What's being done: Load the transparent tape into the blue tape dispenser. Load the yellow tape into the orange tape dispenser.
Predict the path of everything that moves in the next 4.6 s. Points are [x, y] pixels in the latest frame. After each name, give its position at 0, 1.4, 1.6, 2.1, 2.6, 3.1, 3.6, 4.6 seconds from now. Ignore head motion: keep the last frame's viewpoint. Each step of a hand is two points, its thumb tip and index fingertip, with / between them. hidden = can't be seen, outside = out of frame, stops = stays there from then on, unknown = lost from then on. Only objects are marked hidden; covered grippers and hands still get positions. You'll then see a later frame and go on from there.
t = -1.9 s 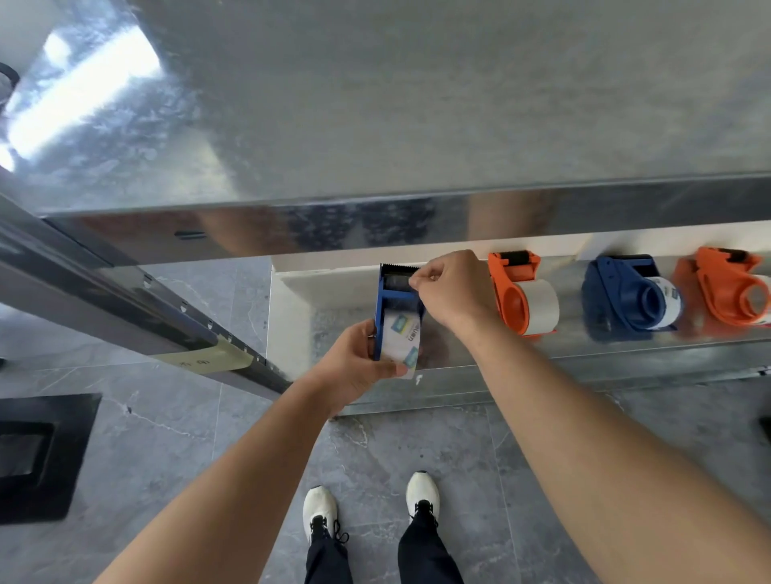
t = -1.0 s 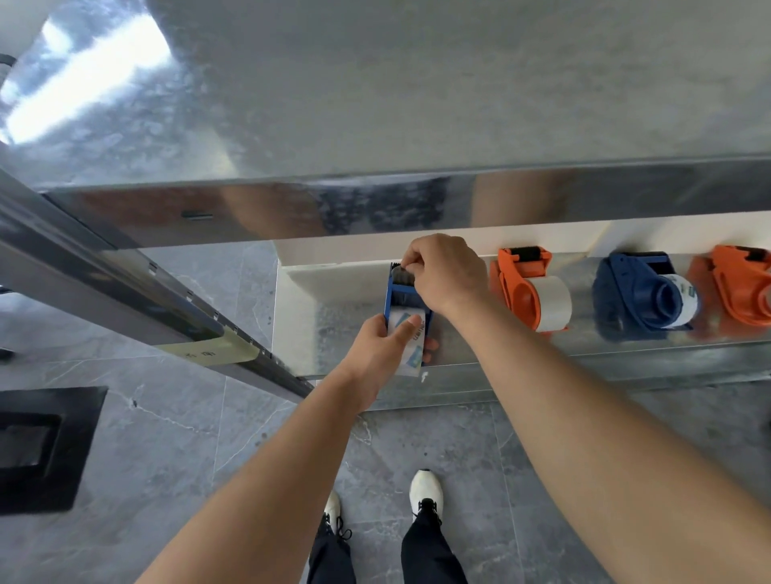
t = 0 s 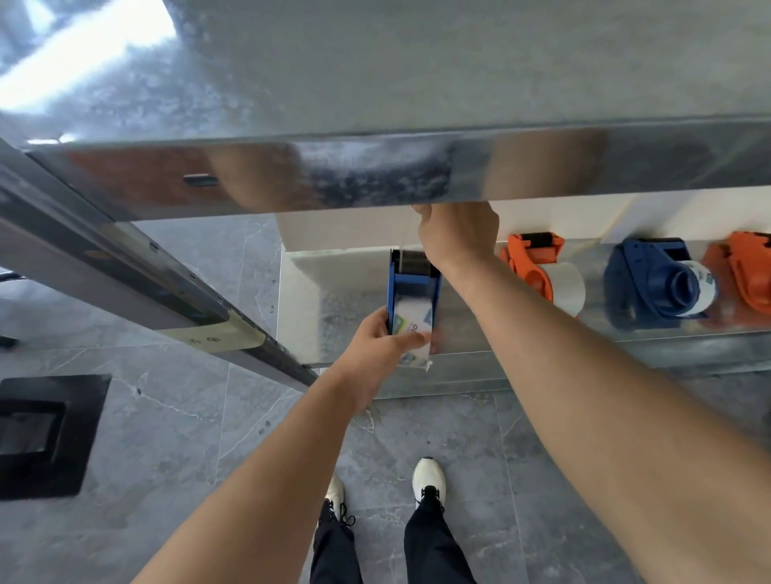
transparent tape roll: [413, 328] [405, 342] [395, 337] [396, 331] [394, 320] [408, 318] stops
left hand: [430, 331]/[424, 316] [406, 365]/[414, 341] [399, 357]/[406, 335] [396, 335]/[393, 322] [385, 300]/[390, 312] [411, 287]/[402, 313] [417, 283]/[406, 311] [469, 295]/[462, 290]
right hand: [435, 202]/[428, 204] [414, 235]/[412, 229] [422, 281]/[420, 270] [421, 288]/[413, 284] [409, 263]/[415, 293] [440, 255]/[433, 271] [458, 251]/[443, 266] [567, 267]/[501, 273]

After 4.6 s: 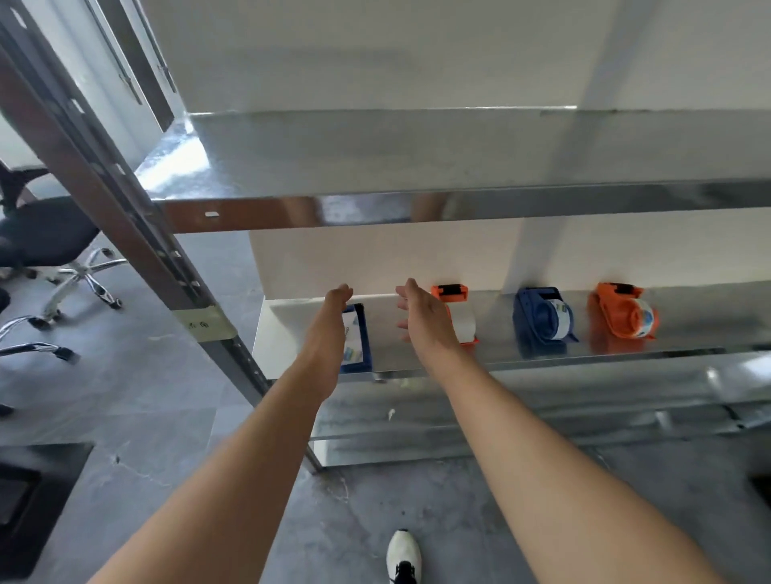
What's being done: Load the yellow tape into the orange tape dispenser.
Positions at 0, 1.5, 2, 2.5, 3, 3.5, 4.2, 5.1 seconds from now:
orange tape dispenser: [453, 307] [453, 307] [453, 307] [468, 318] stops
left hand: [353, 288]/[363, 297] [457, 295]/[453, 297] [455, 323]/[463, 305] [457, 336]/[461, 313] [457, 325]/[458, 320] [447, 330]/[445, 328] stops
right hand: [410, 274]/[391, 290] [505, 280]/[487, 298] [503, 296]/[485, 310] [487, 328]/[488, 325] [489, 325]/[498, 322] [476, 324]/[486, 317] [499, 313]/[491, 307] [504, 312]/[497, 301]

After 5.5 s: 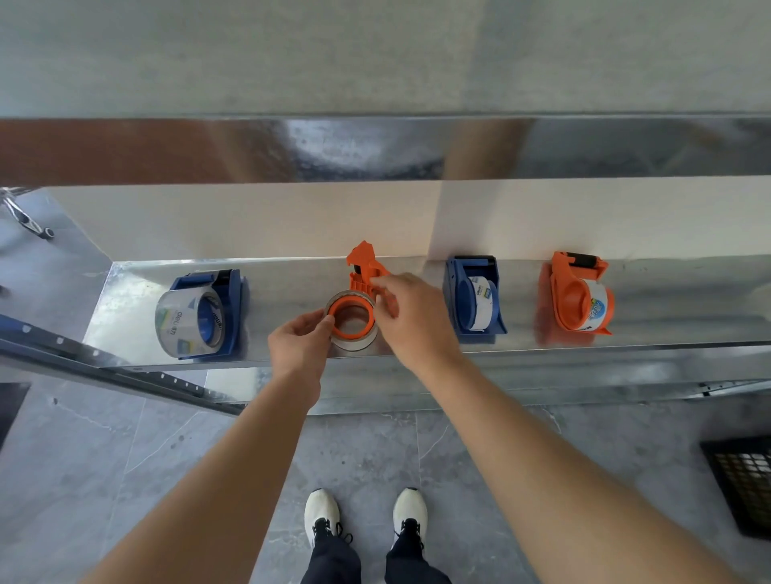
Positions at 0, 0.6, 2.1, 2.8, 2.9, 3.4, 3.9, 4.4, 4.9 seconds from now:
orange tape dispenser: [363, 293] [364, 293] [404, 325] stops
white tape roll: [352, 320] [349, 314] [585, 390] outside outside outside outside outside outside
left hand: [331, 316]/[328, 312] [318, 321]/[330, 313] [510, 362]/[532, 341] outside outside outside outside outside outside
right hand: [379, 296]/[372, 280] [372, 309]/[368, 323] [670, 426]/[666, 392] outside outside outside outside outside outside

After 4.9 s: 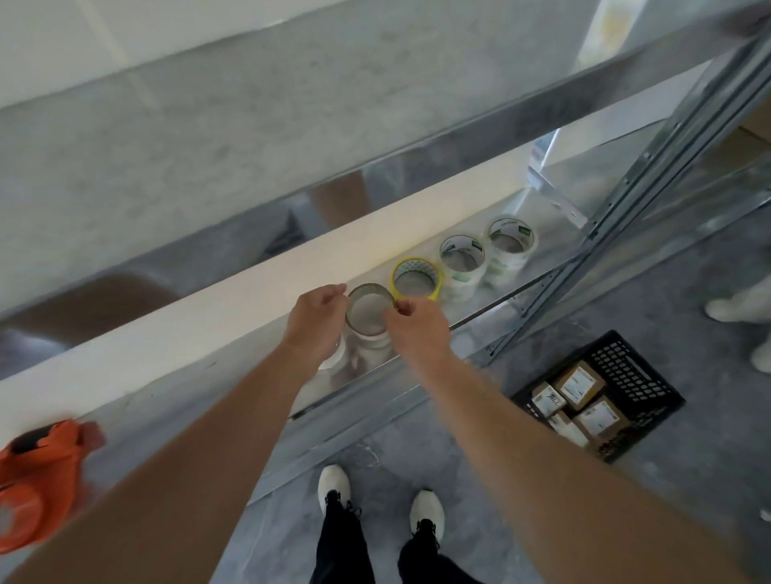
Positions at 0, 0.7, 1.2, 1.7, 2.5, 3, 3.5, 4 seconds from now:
yellow tape roll: [416, 281] [416, 281] [416, 285] [409, 264] [405, 267] [308, 355] [124, 441] outside
left hand: [344, 300]/[350, 290] [351, 283]/[355, 273] [401, 270]/[395, 273] [391, 241]/[397, 251] [367, 290]/[380, 258] [222, 423]/[258, 366] outside/[5, 522] outside
right hand: [391, 312]/[395, 332] [407, 314]/[410, 325] [427, 289]/[429, 294] [422, 273]/[430, 276] [427, 295]/[434, 267] [298, 424]/[334, 363] [81, 537]/[126, 456] outside

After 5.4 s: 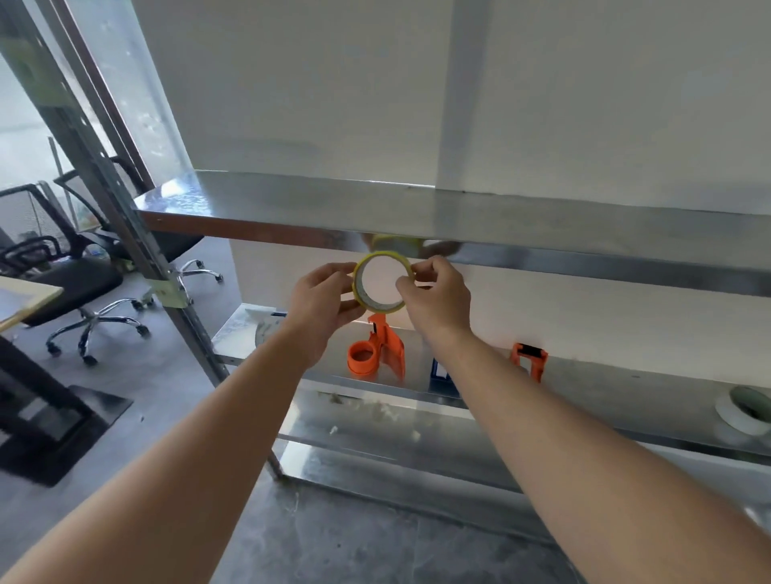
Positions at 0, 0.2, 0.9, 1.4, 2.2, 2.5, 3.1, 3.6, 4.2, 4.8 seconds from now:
yellow tape roll: [383, 282] [372, 276] [317, 270] [314, 270] [312, 257] [308, 261] [297, 252] [294, 247] [301, 254] [294, 258]
left hand: [347, 288]/[360, 274] [335, 284]/[347, 269] [298, 278]/[297, 256] [295, 267]/[298, 246] [289, 252]/[294, 236] [284, 252]/[290, 238] [274, 241]/[279, 233] [271, 238]/[277, 229] [280, 246]/[287, 236] [283, 260]/[287, 239]
right hand: [400, 274]/[410, 273] [390, 265]/[401, 266] [339, 267]/[345, 269] [334, 260]/[331, 242] [324, 241]/[333, 213] [316, 236]/[318, 221] [307, 227]/[313, 212] [305, 222]/[307, 211] [315, 238]/[318, 227] [296, 234]/[306, 239]

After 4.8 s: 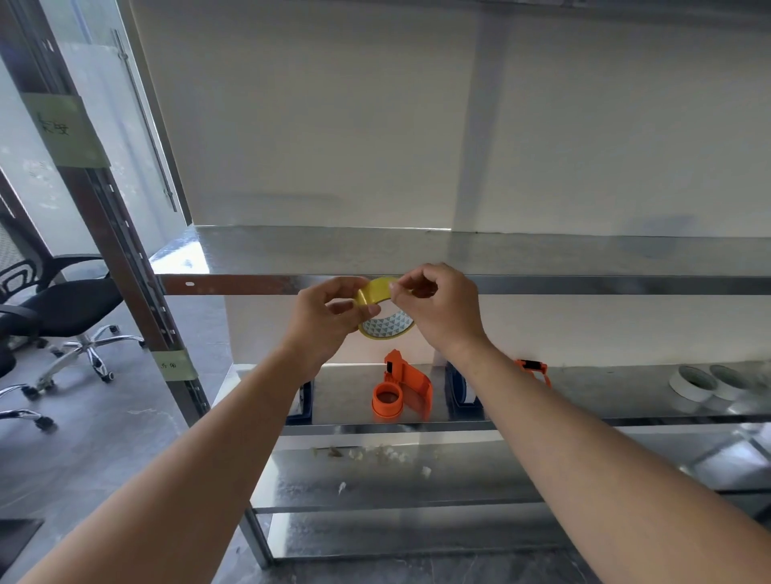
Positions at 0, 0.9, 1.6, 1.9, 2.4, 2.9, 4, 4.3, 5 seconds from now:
yellow tape roll: [385, 307] [390, 331] [380, 345] [381, 358] [393, 373] [388, 386] [388, 394] stops
left hand: [374, 310]/[367, 289] [376, 330]/[372, 314] [366, 334]/[360, 327] [367, 344]/[364, 340] [377, 369]/[382, 362] [377, 383]/[380, 376] [373, 393]/[373, 390] [375, 392]/[374, 387] [375, 395]/[379, 392]
right hand: [393, 283]/[400, 287] [411, 297]/[413, 312] [401, 323]/[399, 330] [403, 337]/[396, 343] [409, 351]/[404, 359] [398, 367]/[393, 372] [398, 377]/[398, 367] [417, 377]/[414, 357] [405, 392]/[402, 375]

